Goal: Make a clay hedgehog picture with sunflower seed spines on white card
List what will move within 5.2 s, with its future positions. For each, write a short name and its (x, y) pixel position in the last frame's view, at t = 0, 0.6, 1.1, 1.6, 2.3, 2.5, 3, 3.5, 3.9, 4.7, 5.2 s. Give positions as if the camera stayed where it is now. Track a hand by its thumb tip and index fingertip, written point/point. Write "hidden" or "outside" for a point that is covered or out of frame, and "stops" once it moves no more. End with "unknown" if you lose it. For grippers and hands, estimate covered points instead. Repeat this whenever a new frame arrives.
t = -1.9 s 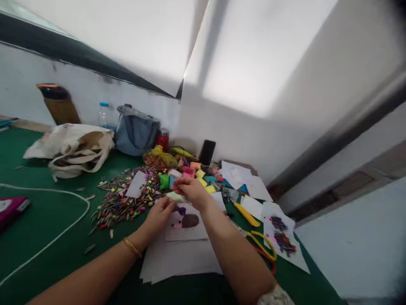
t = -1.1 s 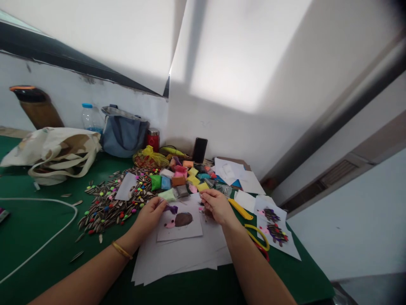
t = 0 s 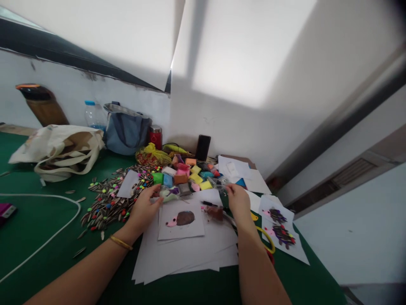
brown clay in clear bag: (216, 213) (216, 213) (216, 213) (216, 213) (216, 213) (216, 213) (216, 213) (216, 213) (216, 213) (204, 203) (188, 211)
left hand: (162, 197)/(161, 185) (195, 282)/(210, 264) (180, 214)/(182, 209) (182, 217)/(185, 213) (180, 210)/(180, 221) (180, 209)/(184, 217) (172, 204)/(178, 209) (173, 204)/(178, 208) (169, 199)/(173, 204) (182, 225)/(183, 210) (184, 214)/(182, 213)
right hand: (228, 188)/(225, 188) (206, 196)/(203, 195) (187, 209)/(186, 205) (183, 217)/(183, 195) (182, 215)/(178, 214) (189, 212)/(185, 213) (235, 197)/(232, 196) (311, 222)/(308, 212) (262, 197)/(262, 200) (201, 212)/(201, 184) (181, 224)/(183, 203)

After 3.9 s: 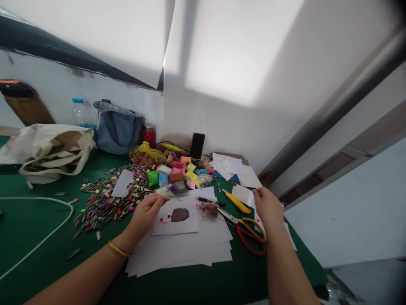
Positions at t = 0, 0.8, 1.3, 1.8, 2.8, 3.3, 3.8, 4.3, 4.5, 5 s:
purple clay in clear bag: (173, 188) (173, 188) (173, 188) (173, 188) (173, 188) (189, 198) (186, 205) (187, 201) (180, 196) (181, 199)
brown clay in clear bag: (210, 208) (200, 198) (184, 206) (182, 210) (209, 203) (217, 201) stops
left hand: (165, 197)/(169, 201) (178, 221)/(179, 207) (180, 211)/(178, 209) (178, 212)/(179, 205) (164, 195)/(161, 197) (176, 205)/(173, 209) (176, 205)/(175, 203) (175, 206)/(175, 205) (177, 208)/(171, 202) (171, 208)/(171, 210)
right hand: (254, 191)/(254, 194) (196, 208)/(196, 181) (177, 220)/(179, 200) (183, 212)/(183, 219) (203, 199)/(205, 186) (186, 205)/(187, 187) (186, 210)/(183, 205) (189, 205)/(188, 196) (183, 208)/(188, 198) (184, 210)/(185, 217)

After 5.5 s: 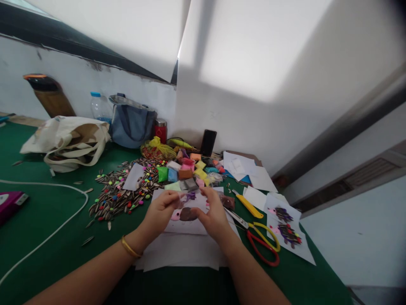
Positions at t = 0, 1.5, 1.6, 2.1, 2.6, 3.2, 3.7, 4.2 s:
purple clay in clear bag: (191, 196) (190, 205) (193, 204) (217, 196) (217, 191) stops
left hand: (180, 200)/(186, 198) (183, 209)/(184, 214) (183, 207)/(185, 210) (177, 196)/(178, 191) (176, 193)/(176, 194) (175, 194)/(174, 196) (174, 194)/(174, 197) (173, 192)/(175, 194)
right hand: (193, 208)/(199, 190) (193, 208)/(190, 209) (195, 207)/(192, 207) (225, 194)/(221, 192) (220, 172)/(224, 176) (200, 145)/(212, 146) (200, 144)/(212, 145) unknown

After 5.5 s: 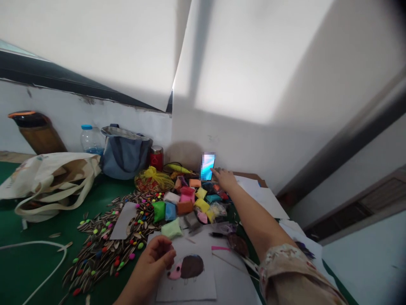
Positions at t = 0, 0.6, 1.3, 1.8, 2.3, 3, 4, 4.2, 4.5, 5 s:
small piece of purple clay: hidden hidden hidden hidden (190, 269) (184, 267) (182, 259) (183, 259) stops
left hand: (177, 250)/(173, 247) (176, 247)/(175, 249) (176, 248)/(175, 245) (177, 251)/(179, 242) (187, 271)/(183, 263) (186, 269)/(184, 269) (183, 263)/(184, 259) (182, 260)/(183, 252) (184, 267)/(181, 265) (183, 265)/(189, 261)
right hand: (219, 178)/(212, 168) (214, 181)/(207, 173) (217, 178)/(210, 170) (194, 239)/(195, 243) (191, 275)/(188, 260) (200, 267)/(190, 262) (197, 268)/(189, 264) (204, 261)/(192, 254) (194, 265)/(182, 256) (196, 270)/(186, 259)

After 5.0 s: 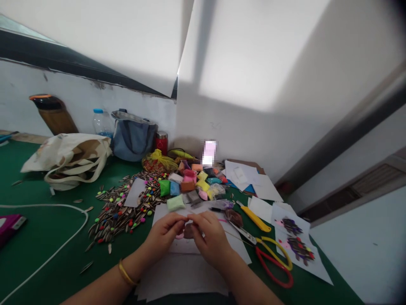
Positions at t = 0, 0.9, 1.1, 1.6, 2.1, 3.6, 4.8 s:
small piece of purple clay: (187, 219) (190, 228) (190, 230) (190, 229) (190, 227) (190, 224) (190, 223)
left hand: (185, 223)/(189, 222) (190, 230)/(188, 238) (192, 232)/(190, 234) (191, 231)/(190, 235) (192, 231)/(190, 236) (190, 225)/(190, 225) (191, 227)/(195, 227)
right hand: (195, 227)/(187, 218) (187, 235)/(186, 229) (188, 234)/(186, 229) (187, 235)/(186, 228) (189, 233)/(188, 232) (191, 228)/(190, 230) (194, 226)/(191, 224)

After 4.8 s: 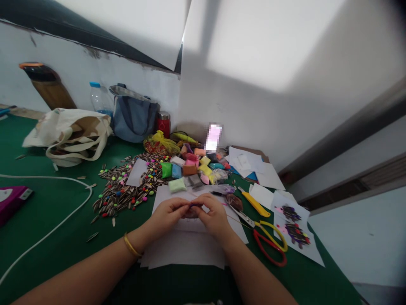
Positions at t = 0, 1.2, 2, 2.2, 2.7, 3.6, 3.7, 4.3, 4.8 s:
grey clay packet: (194, 181) (194, 181) (194, 181) (194, 181) (194, 181) (194, 181) (194, 181) (191, 200) (190, 200)
thin wooden stick: (237, 220) (237, 220) (237, 220) (237, 220) (237, 220) hidden hidden (225, 172) (232, 169)
left hand: (190, 208)/(195, 208) (181, 197)/(180, 197) (180, 195)/(182, 192) (180, 196)/(178, 198) (182, 196)/(183, 197) (184, 206)/(185, 209) (184, 205)/(185, 208) (182, 205)/(180, 209) (181, 203)/(180, 209)
right hand: (194, 207)/(191, 205) (242, 191)/(237, 182) (238, 186)/(236, 183) (235, 188)/(232, 186) (235, 192)/(227, 187) (214, 203)/(213, 203) (215, 201)/(214, 203) (232, 187)/(230, 186) (236, 171)/(230, 166)

